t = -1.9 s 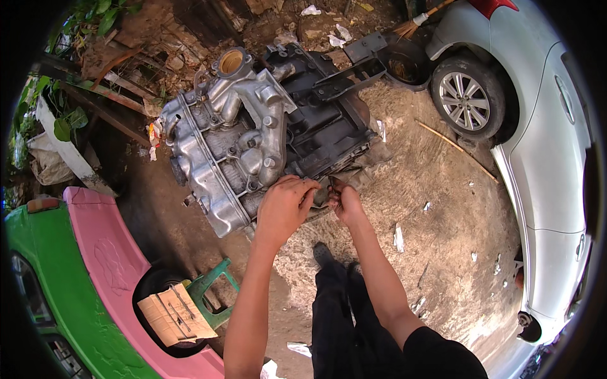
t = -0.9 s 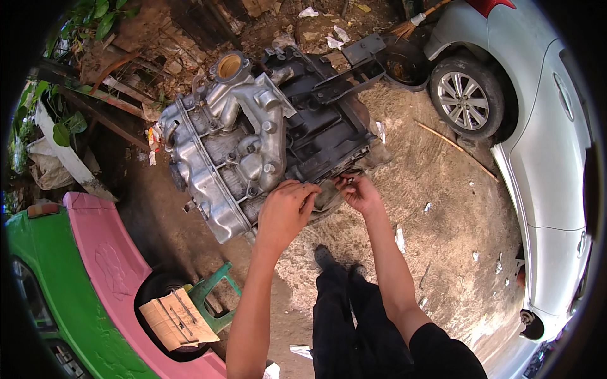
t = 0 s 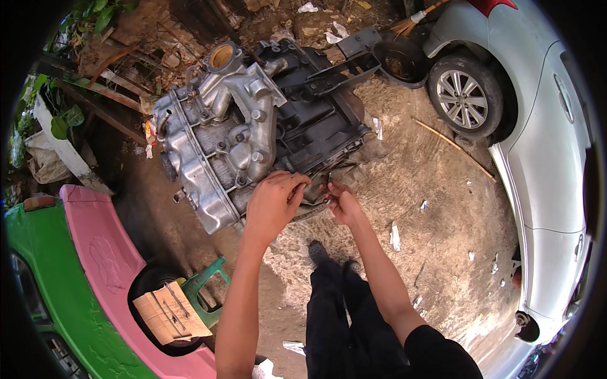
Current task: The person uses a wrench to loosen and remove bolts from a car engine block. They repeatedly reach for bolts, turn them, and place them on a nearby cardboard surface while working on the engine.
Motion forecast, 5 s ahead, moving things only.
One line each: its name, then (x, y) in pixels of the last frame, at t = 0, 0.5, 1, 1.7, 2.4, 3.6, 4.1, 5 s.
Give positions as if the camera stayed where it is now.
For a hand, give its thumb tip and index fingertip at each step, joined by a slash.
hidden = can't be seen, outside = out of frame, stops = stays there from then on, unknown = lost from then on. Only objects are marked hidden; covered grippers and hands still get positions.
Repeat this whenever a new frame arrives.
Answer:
small metal wrench: (328, 184) (335, 176) (336, 175) (317, 180) (333, 180) (319, 183) (329, 184) (339, 173)
right hand: (329, 182)/(323, 180) (339, 173)/(323, 174) (340, 172)/(321, 176) (316, 178)/(312, 179) (334, 174)/(324, 175) (311, 183)/(312, 181) (332, 182)/(324, 180) (338, 168)/(328, 169)

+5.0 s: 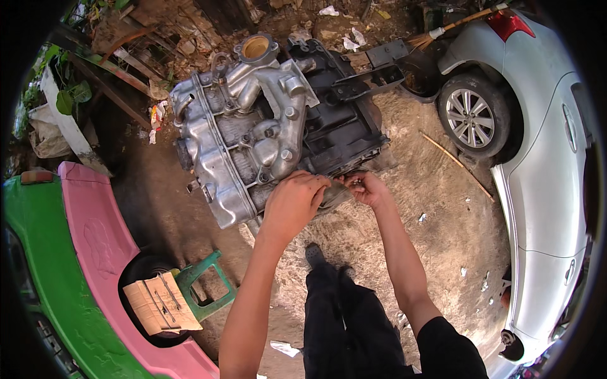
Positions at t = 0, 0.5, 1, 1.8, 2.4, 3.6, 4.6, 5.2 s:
small metal wrench: (349, 179) (328, 187) (339, 187) (347, 180) (347, 178) (343, 182) (325, 184) (339, 188)
right hand: (349, 173)/(339, 174) (322, 190)/(325, 183) (340, 188)/(336, 180) (348, 176)/(345, 175) (349, 175)/(346, 174) (343, 185)/(337, 178) (317, 189)/(320, 183) (338, 194)/(338, 186)

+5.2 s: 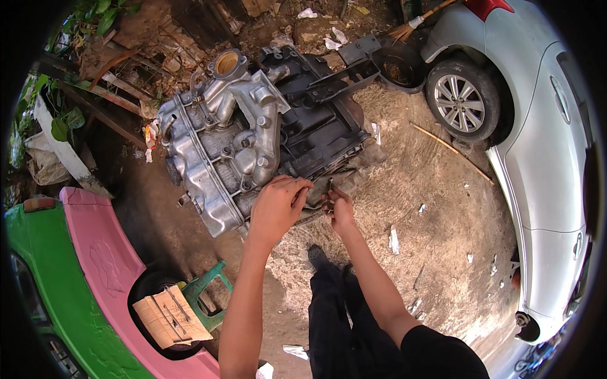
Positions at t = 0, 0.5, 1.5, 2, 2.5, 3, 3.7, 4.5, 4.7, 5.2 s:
small metal wrench: (330, 188) (337, 179) (323, 189) (333, 183) (334, 174) (318, 184) (333, 190) (313, 189) (308, 188) (337, 183)
right hand: (330, 193)/(329, 186) (342, 174)/(331, 178) (316, 191)/(313, 186) (335, 184)/(327, 179) (336, 173)/(329, 178) (311, 193)/(306, 187) (333, 191)/(328, 188) (318, 186)/(314, 182) (304, 194)/(311, 185) (339, 183)/(330, 181)

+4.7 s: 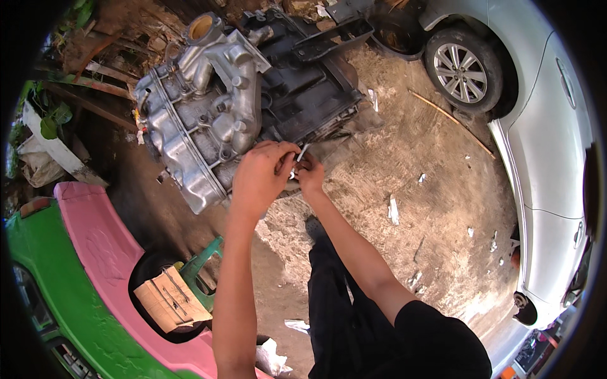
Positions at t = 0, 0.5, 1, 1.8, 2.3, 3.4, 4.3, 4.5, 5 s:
small metal wrench: (301, 156) (332, 150) (332, 145) (307, 154) (324, 158) (311, 151) (329, 156) (337, 148) (330, 145)
right hand: (297, 162)/(304, 153) (333, 150)/(324, 148) (335, 145)/(326, 148) (300, 162)/(311, 149) (326, 163)/(322, 156) (309, 159)/(310, 151) (330, 160)/(326, 152) (339, 147)/(329, 147) (331, 139)/(324, 140)

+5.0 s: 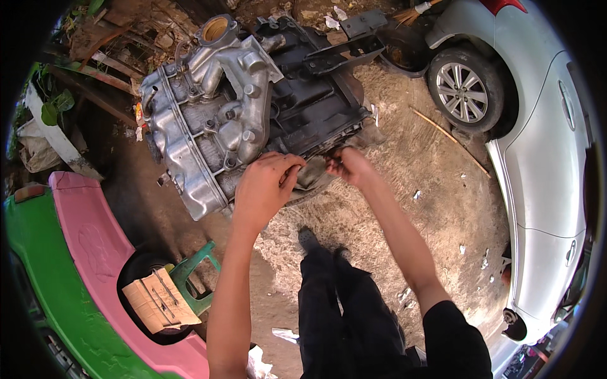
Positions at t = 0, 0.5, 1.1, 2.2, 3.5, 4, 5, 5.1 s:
small metal wrench: (331, 158) (310, 165) (331, 166) (335, 153) (321, 169) (335, 164) (319, 169) (318, 169)
right hand: (332, 153)/(325, 153) (304, 172)/(303, 164) (336, 169)/(325, 166) (343, 146)/(331, 154) (314, 179)/(324, 165) (339, 167)/(330, 161) (323, 162)/(320, 160) (322, 162)/(319, 160)

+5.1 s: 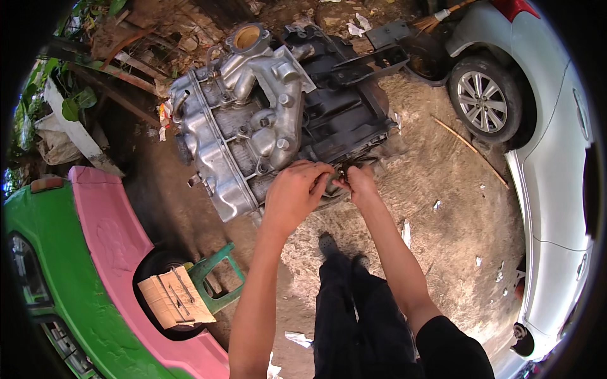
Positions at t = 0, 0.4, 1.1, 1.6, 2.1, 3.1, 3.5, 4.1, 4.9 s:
small metal wrench: (342, 173) (360, 167) (370, 162) (359, 168) (358, 166) (348, 179) (358, 169) (359, 166) (362, 163)
right hand: (347, 166)/(344, 164) (359, 161)/(355, 163) (368, 157)/(360, 158) (364, 167)/(349, 166) (361, 161)/(348, 163) (347, 175)/(338, 174) (357, 162)/(341, 166) stops

